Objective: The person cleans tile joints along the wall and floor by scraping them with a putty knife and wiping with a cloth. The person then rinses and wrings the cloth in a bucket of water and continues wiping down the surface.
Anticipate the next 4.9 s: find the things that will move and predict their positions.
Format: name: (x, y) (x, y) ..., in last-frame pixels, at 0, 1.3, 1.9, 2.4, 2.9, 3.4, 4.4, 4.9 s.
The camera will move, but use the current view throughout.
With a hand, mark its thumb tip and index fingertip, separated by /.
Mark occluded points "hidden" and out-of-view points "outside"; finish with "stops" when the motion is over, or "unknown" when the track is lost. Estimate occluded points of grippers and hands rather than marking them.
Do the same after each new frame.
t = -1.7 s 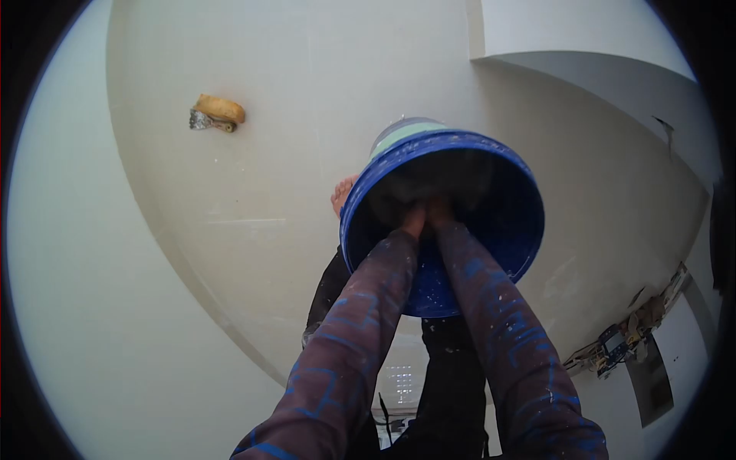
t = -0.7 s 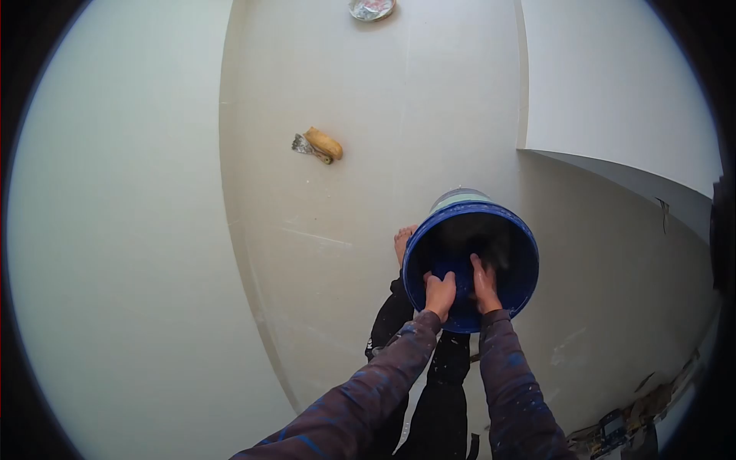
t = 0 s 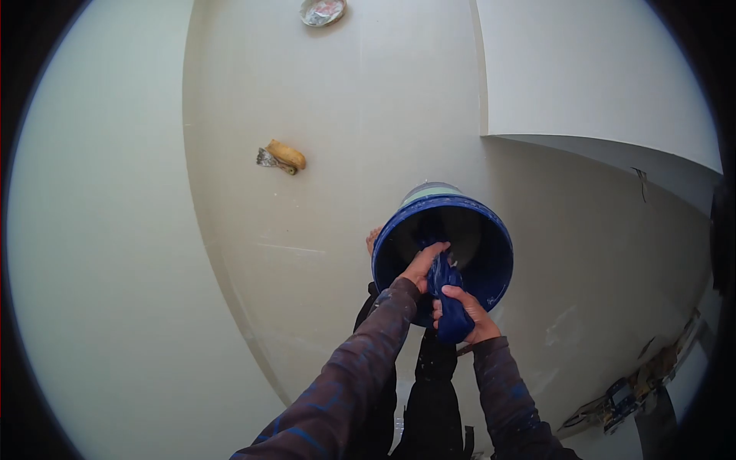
dark blue cloth: (446, 293) (441, 300) (433, 260) (433, 283) (434, 254) (447, 296) (422, 318) (457, 251)
left hand: (442, 239)/(453, 249) (412, 258)/(443, 256) (434, 245)/(406, 231) (405, 249)/(447, 254) (447, 266)/(426, 256) (458, 314)/(445, 284) (377, 299)/(402, 243) (449, 275)/(428, 246)
right hand: (446, 286)/(434, 292) (457, 300)/(425, 304) (419, 281)/(429, 262) (451, 296)/(415, 287) (429, 300)/(435, 287) (426, 268)/(416, 237) (461, 305)/(415, 315) (446, 283)/(459, 258)

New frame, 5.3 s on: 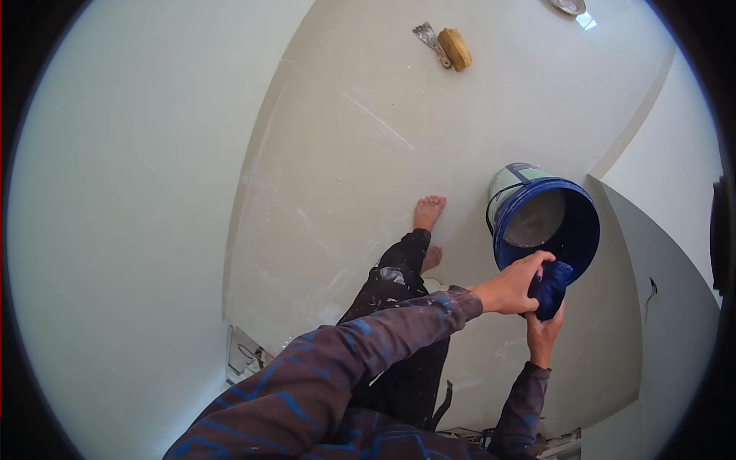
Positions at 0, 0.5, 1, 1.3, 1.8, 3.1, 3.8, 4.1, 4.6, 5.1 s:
dark blue cloth: (550, 287) (431, 297) (402, 168) (387, 140) (330, 158) (423, 174) (415, 158) (412, 145) (427, 140) (356, 119)
metal putty knife: (434, 44) (434, 44) (434, 44) (434, 44) (434, 44) (495, 64) (501, 58) stops
yellow sponge: (455, 49) (455, 49) (455, 49) (455, 49) (455, 49) (506, 77) (516, 86) stops
left hand: (536, 299)/(553, 261) (409, 325)/(409, 299) (400, 194)/(402, 182) (390, 154)/(382, 141) (327, 169)/(319, 166) (420, 182)/(420, 170) (320, 184)/(319, 185) (335, 196)/(323, 195) (421, 171)/(428, 153) (371, 140)/(362, 129)
right hand: (528, 303)/(550, 282) (461, 308)/(457, 300) (410, 196)/(409, 172) (391, 148)/(384, 128) (333, 163)/(326, 157) (483, 87)/(494, 83) (472, 148)/(471, 144) (483, 150)/(492, 148) (440, 122)/(467, 119) (343, 105)/(341, 85)

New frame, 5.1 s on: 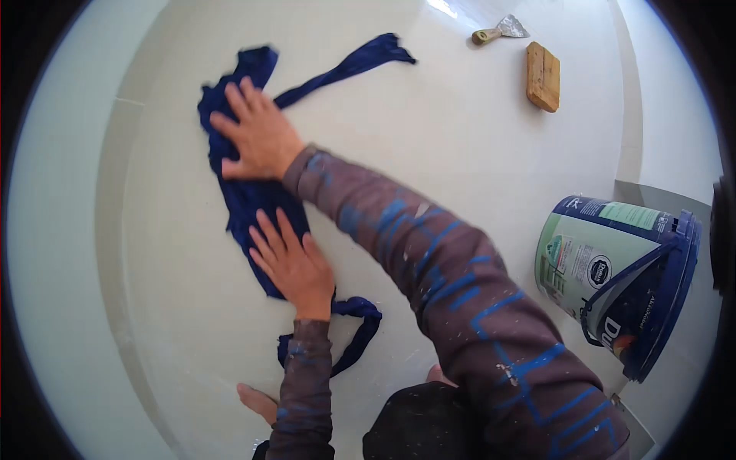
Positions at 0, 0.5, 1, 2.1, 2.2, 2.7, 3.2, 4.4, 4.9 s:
dark blue cloth: (259, 193) (371, 243) (314, 46) (206, 174) (205, 165) (220, 162) (196, 179) (219, 112) (191, 292)
left hand: (305, 236)/(279, 212) (398, 363)/(387, 335) (339, 93)/(316, 84) (215, 227)/(202, 210) (202, 212)/(189, 197) (185, 242)/(176, 232) (189, 258)/(178, 251) (256, 158)/(225, 120) (261, 303)/(231, 293)
right hand: (224, 165)/(215, 114) (403, 215)/(428, 172) outside (222, 85)/(223, 71) (203, 88)/(204, 75) (215, 98)/(214, 86) (188, 134)/(183, 120) (201, 41)/(214, 14) (154, 264)/(143, 250)

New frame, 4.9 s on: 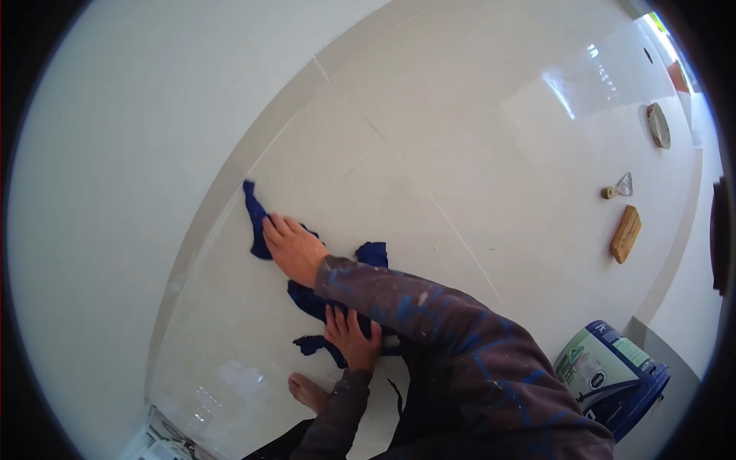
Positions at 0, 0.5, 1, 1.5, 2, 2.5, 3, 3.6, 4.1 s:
dark blue cloth: (313, 293) (365, 230) (373, 233) (377, 242) (390, 260) (379, 238) (380, 247) (407, 261) (362, 210)
left hand: (374, 324)/(350, 307) (382, 285)/(374, 263) (345, 286)/(333, 267) (342, 289)/(328, 271) (355, 305)/(342, 287) (375, 302)/(366, 284) (357, 304)/(345, 288) (398, 319)/(394, 293) (392, 264)/(376, 242)
right hand: (279, 251)/(269, 229) (383, 165)/(378, 143) (387, 154)/(377, 131) (394, 160)/(378, 141) (423, 217)/(415, 194) (391, 155)/(376, 133) (399, 165)/(383, 142) (454, 235)/(473, 203) (349, 127)/(351, 93)

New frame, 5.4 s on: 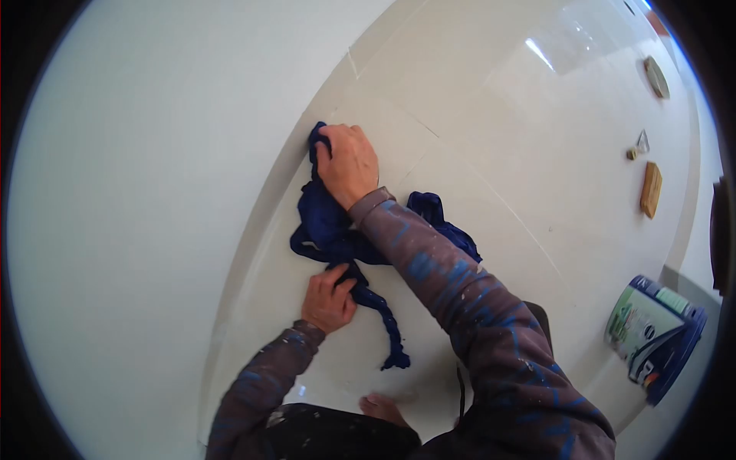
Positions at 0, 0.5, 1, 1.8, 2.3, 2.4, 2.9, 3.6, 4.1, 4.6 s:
dark blue cloth: (331, 224) (322, 195) (315, 199) (319, 190) (316, 225) (320, 211) (333, 175) (330, 202) (298, 240) (301, 357)
left hand: (346, 293)/(353, 279) (346, 296)/(353, 282) (349, 294)/(355, 280) (347, 293)/(354, 279) (347, 294)/(353, 280) (345, 293)/(352, 277) (344, 293)/(355, 274) (340, 296)/(347, 277) (317, 295)/(309, 289) (284, 397)/(273, 393)
right hand: (321, 144)/(323, 134) (348, 100)/(357, 94) (337, 112)/(344, 103) (345, 97)/(348, 89) (316, 157)/(313, 148) (334, 131)/(338, 122) (352, 75)/(355, 61) (339, 122)/(341, 102) (291, 174)/(296, 161) (247, 339)/(239, 335)

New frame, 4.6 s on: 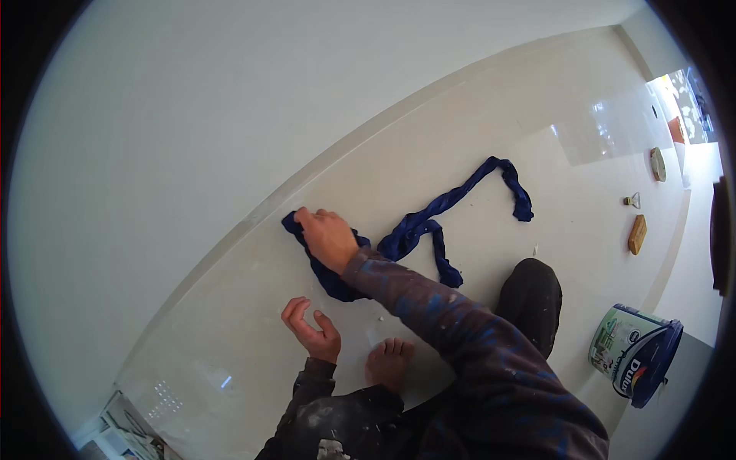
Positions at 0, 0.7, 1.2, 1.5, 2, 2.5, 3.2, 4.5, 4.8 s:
dark blue cloth: (351, 270) (356, 231) (414, 200) (443, 170) (403, 209) (336, 274) (470, 220) stops
metal putty knife: (633, 201) (633, 201) (633, 201) (633, 201) (633, 201) (633, 201) (633, 201) (513, 101) (505, 89)
left hand: (317, 310)/(308, 299) (332, 266)/(328, 250) (333, 296)/(333, 284) (354, 268)/(356, 258) (349, 261)/(350, 248) (268, 300)/(261, 289) (427, 227)/(440, 213) (470, 159)/(476, 149) (466, 154)/(473, 141)
right hand: (306, 224)/(302, 214) (354, 180)/(354, 170) (454, 150)/(451, 136) (478, 85)/(478, 80) (405, 142)/(403, 132) (246, 288)/(247, 282) (603, 205)/(609, 200) (514, 123)/(500, 120) (508, 107)/(497, 108)

